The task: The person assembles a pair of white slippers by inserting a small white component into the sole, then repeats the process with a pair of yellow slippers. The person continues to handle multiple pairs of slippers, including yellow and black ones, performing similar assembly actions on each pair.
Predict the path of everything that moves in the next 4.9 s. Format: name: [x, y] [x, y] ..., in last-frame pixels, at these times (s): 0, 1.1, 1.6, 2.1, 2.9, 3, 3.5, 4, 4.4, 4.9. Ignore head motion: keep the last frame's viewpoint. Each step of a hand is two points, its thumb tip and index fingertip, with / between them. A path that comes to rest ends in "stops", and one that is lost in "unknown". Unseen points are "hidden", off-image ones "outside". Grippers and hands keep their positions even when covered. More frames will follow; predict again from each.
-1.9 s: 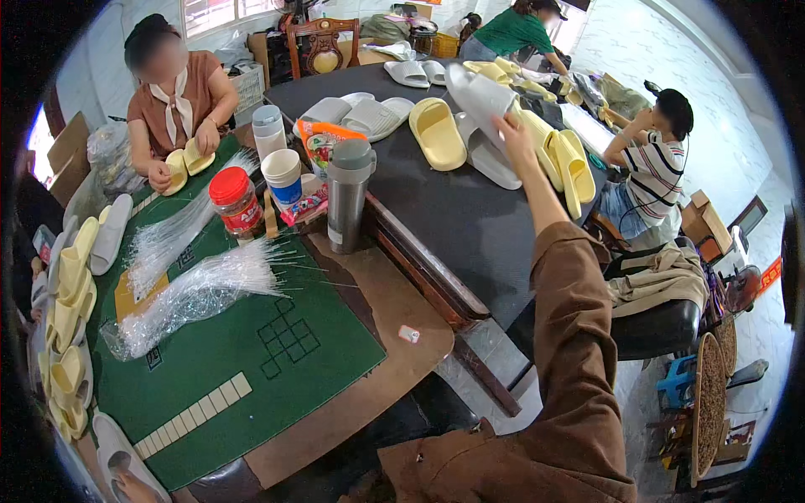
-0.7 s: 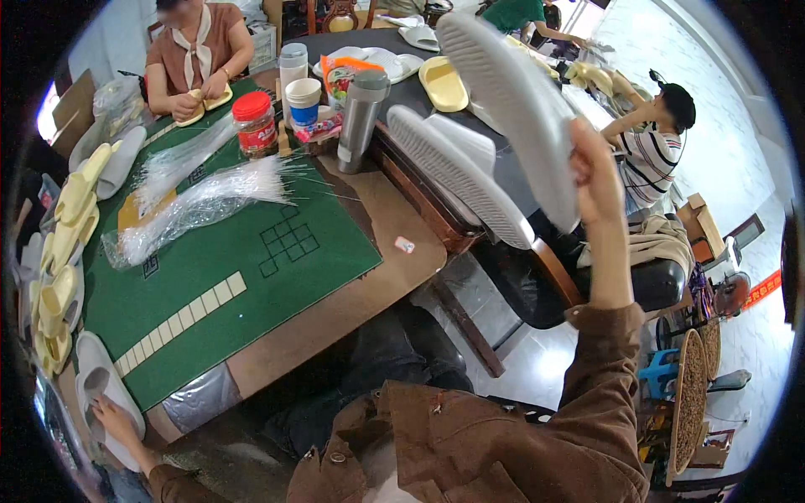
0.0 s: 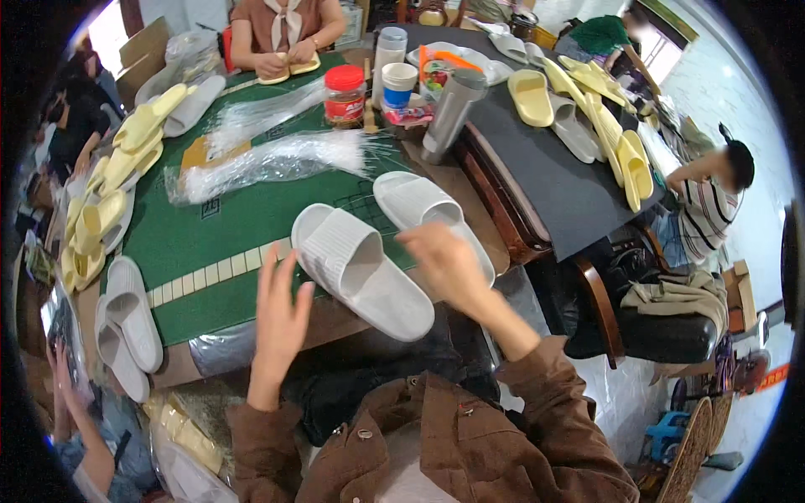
white slipper: [361, 270] [310, 296] [318, 299] stops
white slipper: [431, 220] [370, 277] [377, 282] stops
left hand: [305, 286]/[292, 254] [308, 219]/[307, 205] [331, 204]/[326, 203] [295, 202]/[296, 206] [305, 207]/[305, 205] stops
right hand: [410, 249]/[407, 240] [360, 213]/[342, 225] [331, 193]/[327, 187] [326, 195]/[326, 196] [324, 199]/[327, 197] [325, 202]/[328, 199] [322, 204]/[323, 195] [323, 202]/[323, 200] [333, 196]/[330, 195] [324, 200]/[325, 196]

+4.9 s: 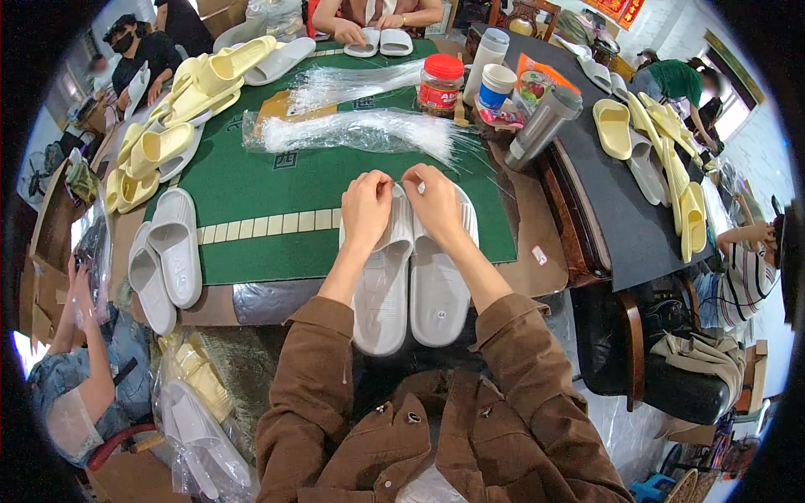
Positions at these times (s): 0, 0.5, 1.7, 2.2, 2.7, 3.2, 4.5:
white slipper: [380, 277] [380, 277] [371, 256] [375, 246] [315, 230] [178, 239] [176, 243]
white slipper: [440, 270] [440, 270] [442, 260] [438, 259] [375, 236] [222, 222] [209, 210]
yellow slipper: [611, 128] [611, 128] [611, 128] [611, 128] [611, 128] [617, 127] [441, 238]
yellow slipper: hidden hidden hidden [647, 124] [647, 124] [647, 124] [498, 251]
left hand: [388, 183]/[386, 183] [396, 188]/[394, 186] [433, 273]/[416, 226] [429, 286]/[418, 243] [367, 256]/[351, 222] [206, 236]/[204, 216] [368, 219]/[363, 191]
right hand: [409, 180]/[410, 177] [411, 180]/[414, 178] [475, 164]/[469, 156] [669, 219]/[666, 199] [643, 189]/[635, 186] [624, 147]/[632, 158] [490, 292]/[487, 280]

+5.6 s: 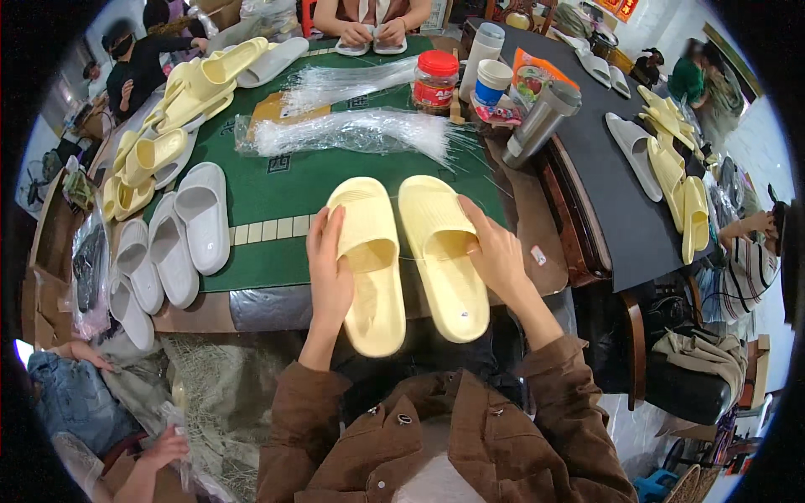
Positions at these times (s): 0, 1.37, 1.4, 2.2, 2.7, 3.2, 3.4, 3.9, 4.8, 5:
left hand: [336, 259]/[343, 209] [394, 181]/[394, 179] [391, 177]/[391, 175] [374, 173]/[374, 172] [381, 174]/[382, 174] [373, 169]/[374, 169] [390, 180]/[390, 181] [382, 175]/[381, 176] [384, 178]/[384, 179] [389, 180]/[388, 181]
right hand: [476, 242]/[465, 197] [411, 182]/[409, 175] [410, 182]/[408, 174] [415, 172]/[413, 172] [403, 180]/[403, 178] [416, 176]/[411, 174] [414, 177]/[408, 174] [412, 180]/[409, 177] stops

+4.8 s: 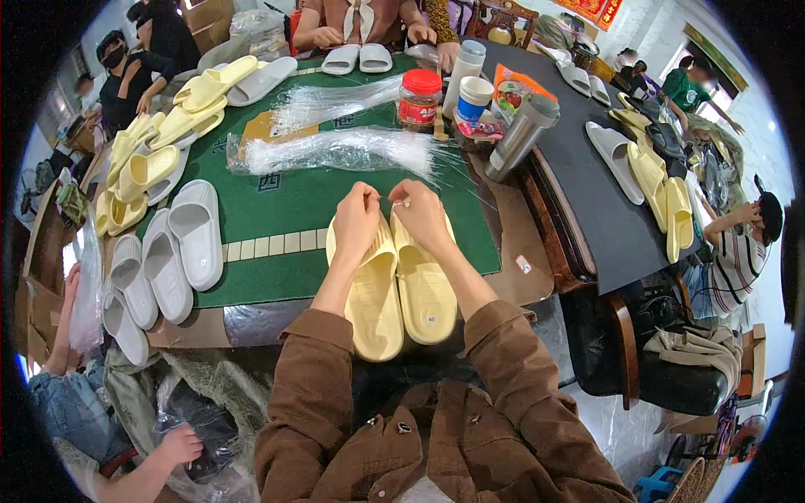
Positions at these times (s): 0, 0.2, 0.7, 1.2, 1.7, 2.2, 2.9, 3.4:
left hand: [372, 196]/[372, 196] [377, 197]/[377, 198] [377, 199]/[378, 199] [376, 196]/[376, 194] [385, 194]/[382, 187] [409, 254]/[400, 206] [411, 248]/[403, 209] [381, 208]/[381, 192]
right hand: [399, 202]/[397, 197] [399, 202]/[398, 197] [401, 201]/[398, 194] [398, 198]/[393, 194] [403, 192]/[399, 188] [404, 191]/[398, 190] [414, 199]/[405, 194] [414, 201]/[416, 199]

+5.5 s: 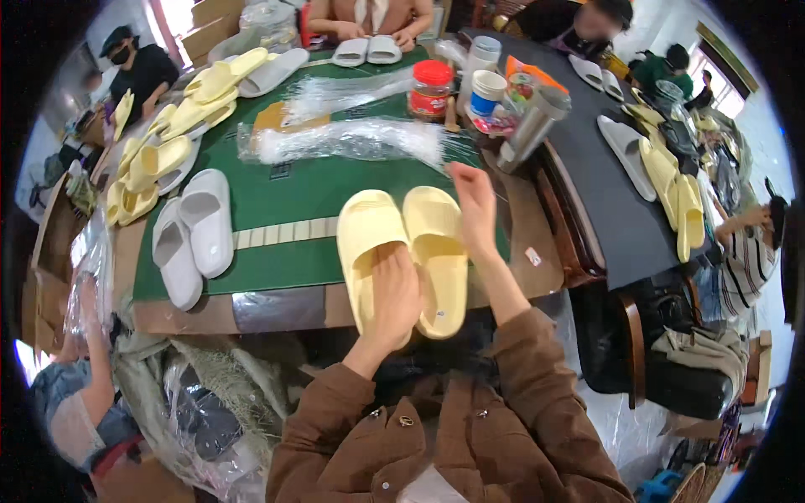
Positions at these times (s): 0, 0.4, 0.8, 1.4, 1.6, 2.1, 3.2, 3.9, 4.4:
yellow slipper: [374, 264] [269, 256] [207, 246] [194, 265] stops
yellow slipper: [436, 260] [322, 240] [249, 235] [237, 242] stops
yellow slipper: [689, 216] [689, 216] [689, 216] [693, 209] [693, 208] [693, 208] [641, 184] [381, 242] [401, 262]
yellow slipper: [662, 176] [662, 176] [662, 176] [662, 176] [662, 176] [662, 176] [601, 208] [473, 226] [468, 234]
left hand: [422, 270]/[406, 255] [293, 248]/[287, 237] [211, 260]/[201, 243] [253, 252]/[238, 233] [310, 249]/[301, 225] [323, 257]/[318, 232] [340, 252]/[334, 224] [359, 259]/[322, 226] [380, 267]/[362, 222]
right hand: [461, 183]/[456, 171] [495, 235]/[480, 204] [484, 239]/[472, 226] [684, 232]/[686, 231] [683, 229]/[689, 231] [679, 215]/[687, 222] [652, 224]/[648, 198] [388, 294]/[386, 266] [485, 227]/[491, 206]

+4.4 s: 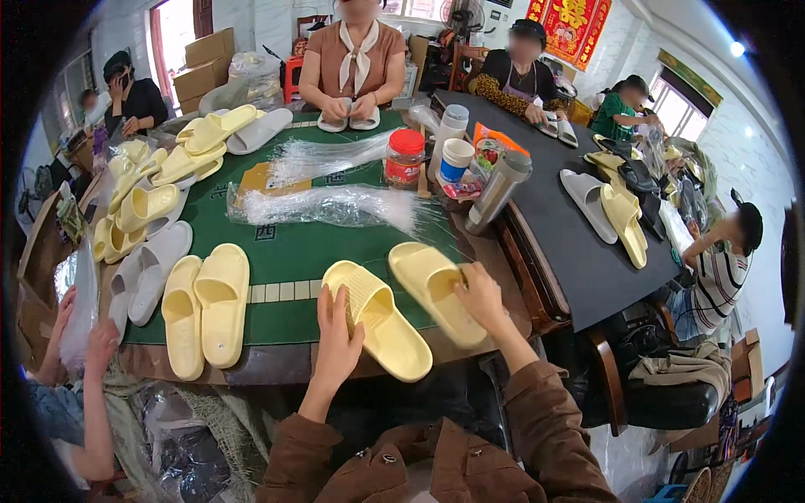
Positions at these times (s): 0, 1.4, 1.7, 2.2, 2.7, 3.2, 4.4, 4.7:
yellow slipper: [377, 321] [366, 330] [357, 330] stops
yellow slipper: [438, 293] [414, 328] [412, 326] stops
left hand: [357, 326]/[340, 285] [370, 270]/[362, 253] [373, 270]/[373, 265] [340, 233]/[342, 233] [350, 240]/[349, 233] [364, 247]/[363, 247] [398, 384]/[398, 375] [327, 370]/[315, 361]
right hand: [453, 285]/[457, 266] [391, 252]/[385, 255] [393, 252]/[387, 249] [369, 241]/[368, 243] [378, 257]/[378, 254] [382, 248]/[381, 240] [393, 376]/[375, 329] [398, 378]/[386, 366]

